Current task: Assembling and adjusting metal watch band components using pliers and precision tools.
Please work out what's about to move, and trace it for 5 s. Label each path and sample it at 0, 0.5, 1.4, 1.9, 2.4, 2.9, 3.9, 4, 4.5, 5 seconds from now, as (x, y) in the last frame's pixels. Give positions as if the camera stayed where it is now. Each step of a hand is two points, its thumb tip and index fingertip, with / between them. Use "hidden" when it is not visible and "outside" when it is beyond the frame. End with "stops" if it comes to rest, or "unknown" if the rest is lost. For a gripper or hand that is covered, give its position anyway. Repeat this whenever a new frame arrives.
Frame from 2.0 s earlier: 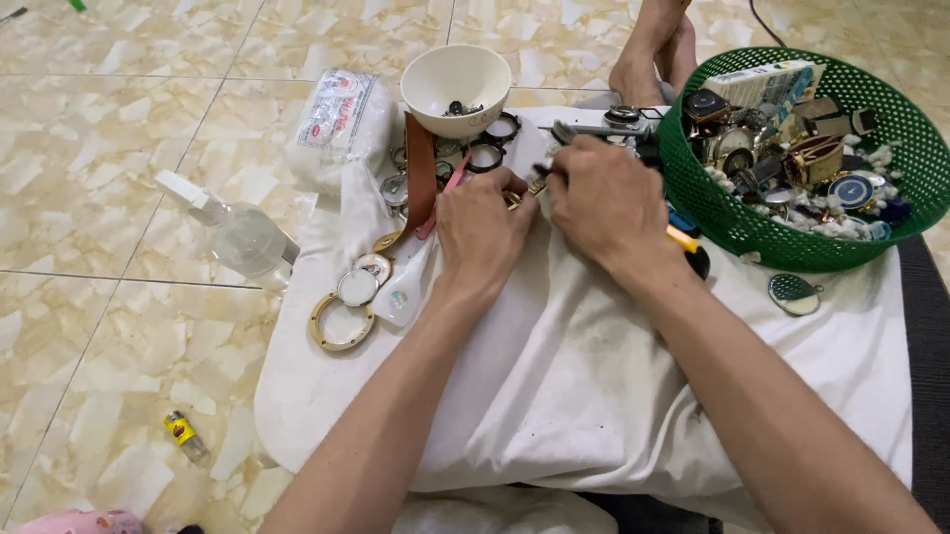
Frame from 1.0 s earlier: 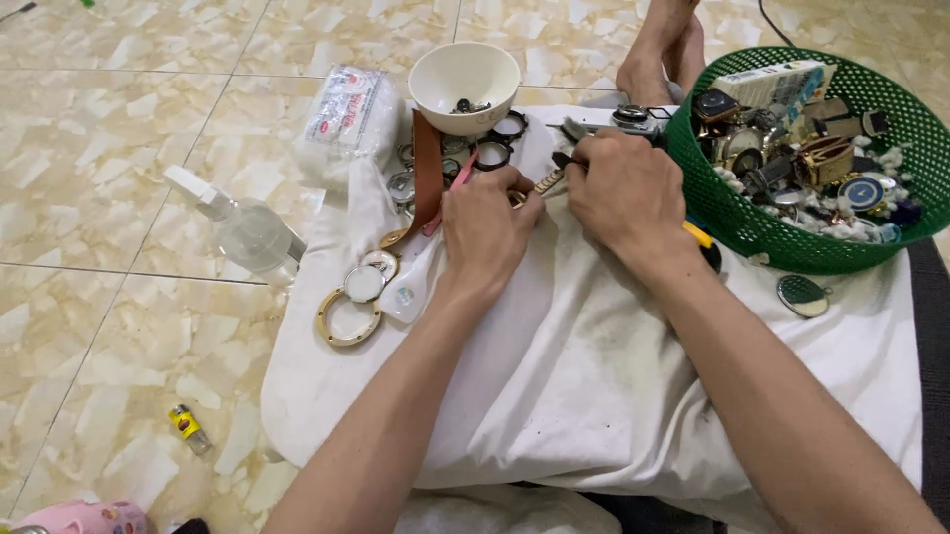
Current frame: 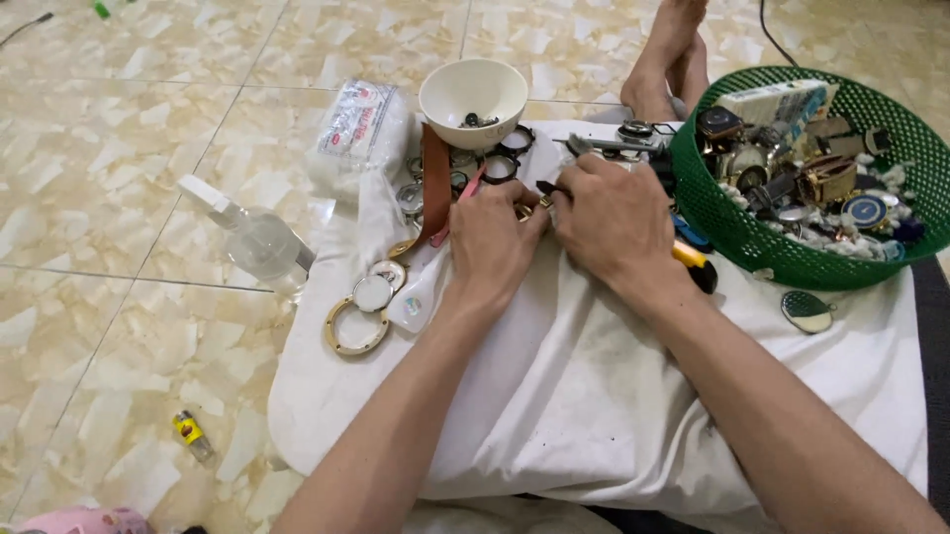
right hand: (556, 189)/(563, 194) (573, 181)/(581, 190) (557, 196)/(568, 199) (575, 175)/(586, 184) (551, 200)/(559, 204) (574, 183)/(581, 188) (562, 188)/(572, 193) (550, 200)/(560, 204) (576, 179)/(582, 187) (557, 194)/(565, 199)

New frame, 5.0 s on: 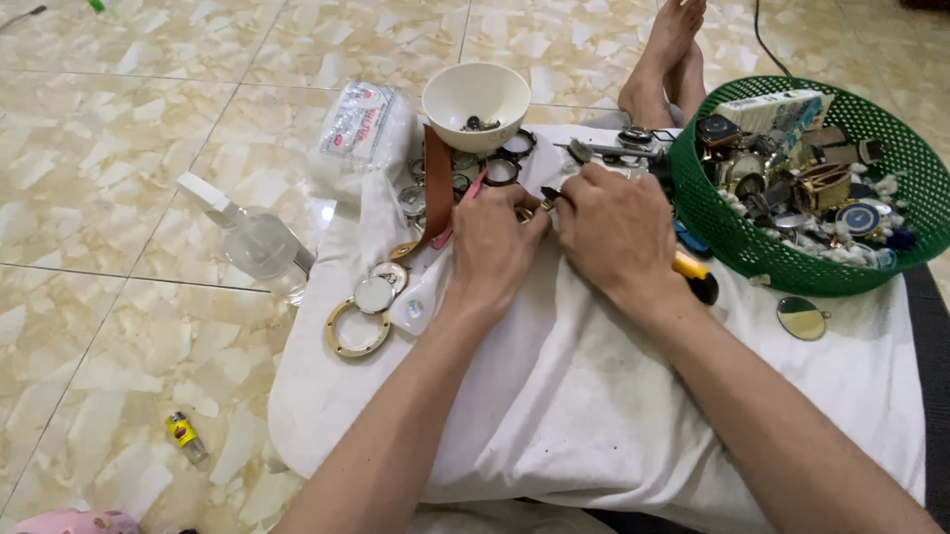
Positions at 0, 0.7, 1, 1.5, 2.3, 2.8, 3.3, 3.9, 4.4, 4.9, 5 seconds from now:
right hand: (559, 198)/(567, 204) (566, 188)/(575, 195) (564, 184)/(574, 194) (556, 198)/(568, 208) (562, 195)/(572, 199) (553, 203)/(562, 209) (574, 184)/(582, 191) (566, 182)/(576, 191) (561, 193)/(570, 200) stops

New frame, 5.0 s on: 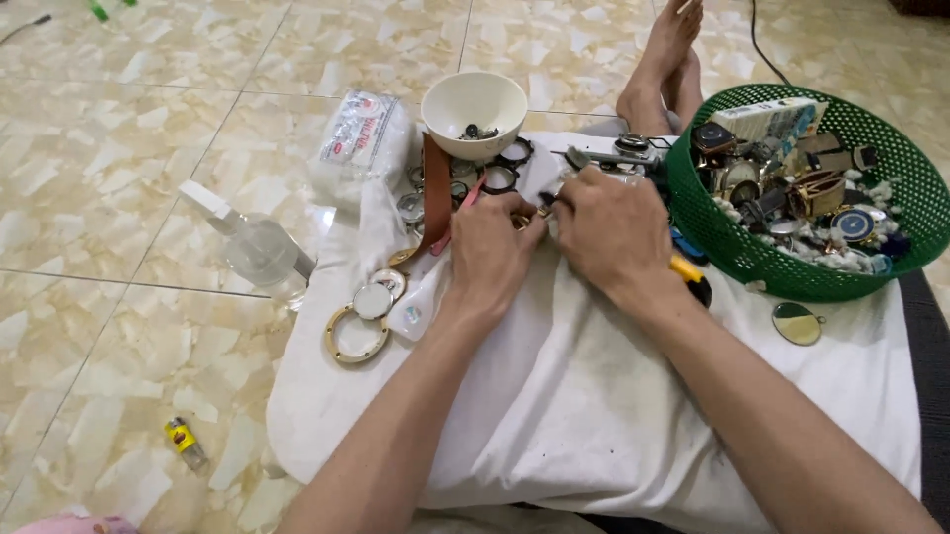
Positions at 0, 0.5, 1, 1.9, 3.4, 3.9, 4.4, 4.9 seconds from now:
yellow utility knife: (680, 267) (683, 258) (686, 257) (680, 266) (687, 256) (675, 264) (674, 266) (716, 273)
right hand: (557, 201)/(565, 205) (562, 193)/(570, 195) (562, 193)/(573, 199) (554, 206)/(561, 212) (571, 192)/(576, 196) (560, 198)/(566, 201) (550, 203)/(558, 209) (597, 193)/(610, 197)

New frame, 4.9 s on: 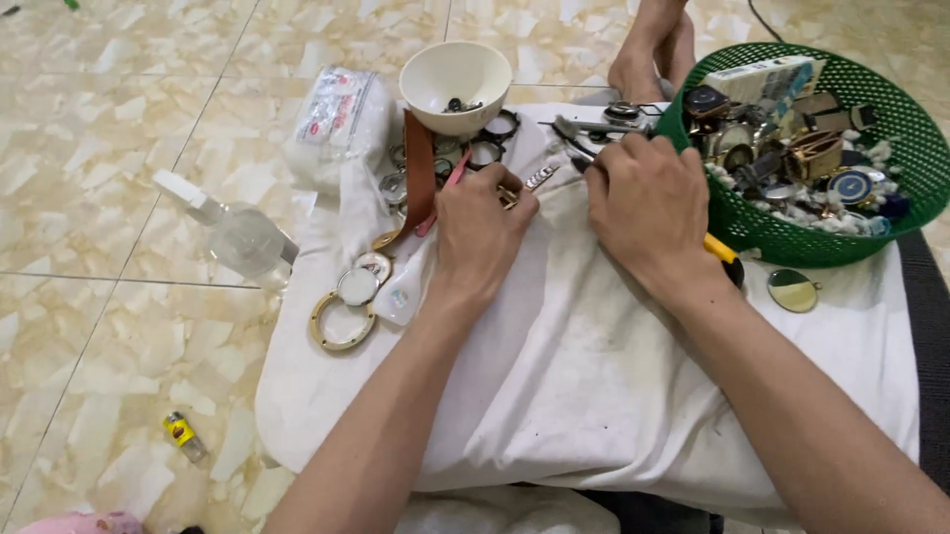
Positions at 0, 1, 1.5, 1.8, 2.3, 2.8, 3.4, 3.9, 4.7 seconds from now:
gold metal-band wristwatch: (517, 191) (508, 166) (490, 157) (484, 155) (458, 157) (466, 159) (462, 155) (496, 175) (462, 166)
yellow utility knife: (714, 246) (722, 246) (728, 248) (680, 224) (665, 222) (750, 251) stops
blue and black toothbrush: hidden hidden hidden hidden hidden (617, 165) (584, 157) (620, 156) (621, 175)
left hand: (527, 196)/(522, 192) (528, 161)/(518, 164) (514, 143)/(509, 155) (503, 134)/(501, 139) (463, 128)/(467, 138) (477, 131)/(481, 144) (472, 137)/(472, 148) (513, 159)/(509, 166) (473, 146)/(475, 148)
right hand: (590, 168)/(603, 171) (578, 180)/(586, 183) (576, 190)/(583, 190) (614, 205)/(614, 178) (593, 180)/(596, 181) (643, 174)/(635, 170) (582, 182)/(573, 183) (631, 175)/(617, 151) (625, 195)/(607, 189)

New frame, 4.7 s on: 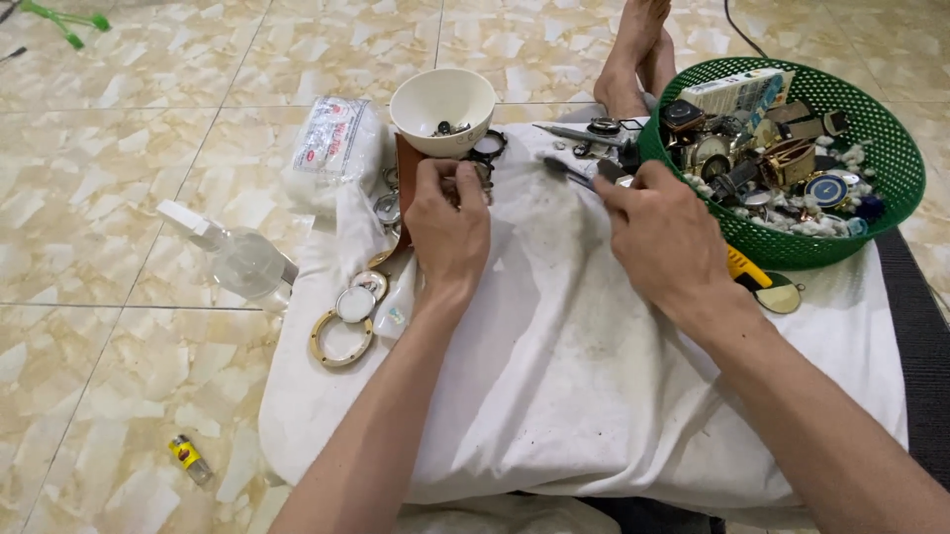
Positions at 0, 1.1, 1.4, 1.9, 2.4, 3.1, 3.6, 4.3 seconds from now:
gold metal-band wristwatch: (453, 187) (462, 185) (466, 189) (469, 193) (486, 204) (505, 218) stops
blue and black toothbrush: (603, 190) (590, 210) (587, 199) (567, 228) stops
metal tweezers: (580, 179) (580, 179) (580, 179) (582, 180) (580, 172) (581, 178) (723, 148) (829, 220)
left hand: (462, 167)/(465, 169) (469, 167)/(474, 172) (476, 170)/(478, 176) (484, 175)/(484, 177) (508, 193)/(503, 188) (534, 209)/(525, 204) stops
right hand: (612, 208)/(595, 202) (592, 217)/(577, 209) (596, 217)/(578, 197) (602, 193)/(606, 186) (605, 180)/(605, 179) (593, 178)/(601, 177) (754, 172)/(753, 162) (840, 237)/(858, 241)

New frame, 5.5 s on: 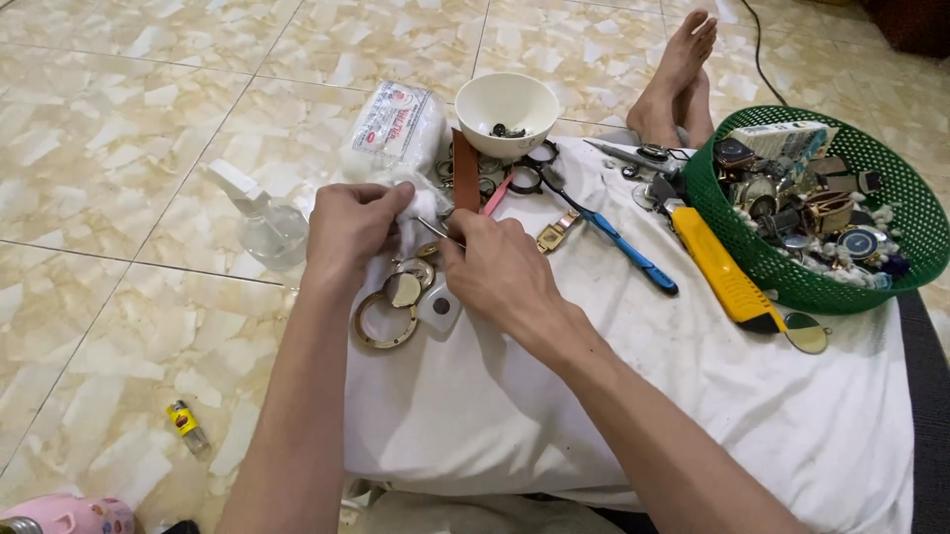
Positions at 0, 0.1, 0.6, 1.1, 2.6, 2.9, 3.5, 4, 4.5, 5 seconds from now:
metal tweezers: (444, 234) (439, 231) (453, 234) (445, 249) (536, 198) (572, 200) (563, 208) (578, 196) (531, 168) (496, 145)
white cotton wad: (417, 205) (413, 201) (420, 200) (421, 206) (450, 210) hidden hidden hidden hidden hidden
left hand: (408, 193)/(403, 204) (402, 181)/(397, 192) (412, 187)/(406, 197) (420, 190)/(415, 205) (411, 160)/(426, 144) (540, 203)/(547, 195) (548, 154)/(569, 176) (483, 123)/(495, 115) (460, 123)/(470, 120) (382, 120)/(374, 116)
right hand: (447, 243)/(453, 253) (447, 238)/(446, 251) (457, 240)/(457, 255) (453, 253)/(455, 274) (540, 182)/(529, 207) (576, 173)/(562, 200) (572, 213)/(560, 219) (576, 203)/(561, 217) (538, 168)/(526, 187) (498, 123)/(487, 143)

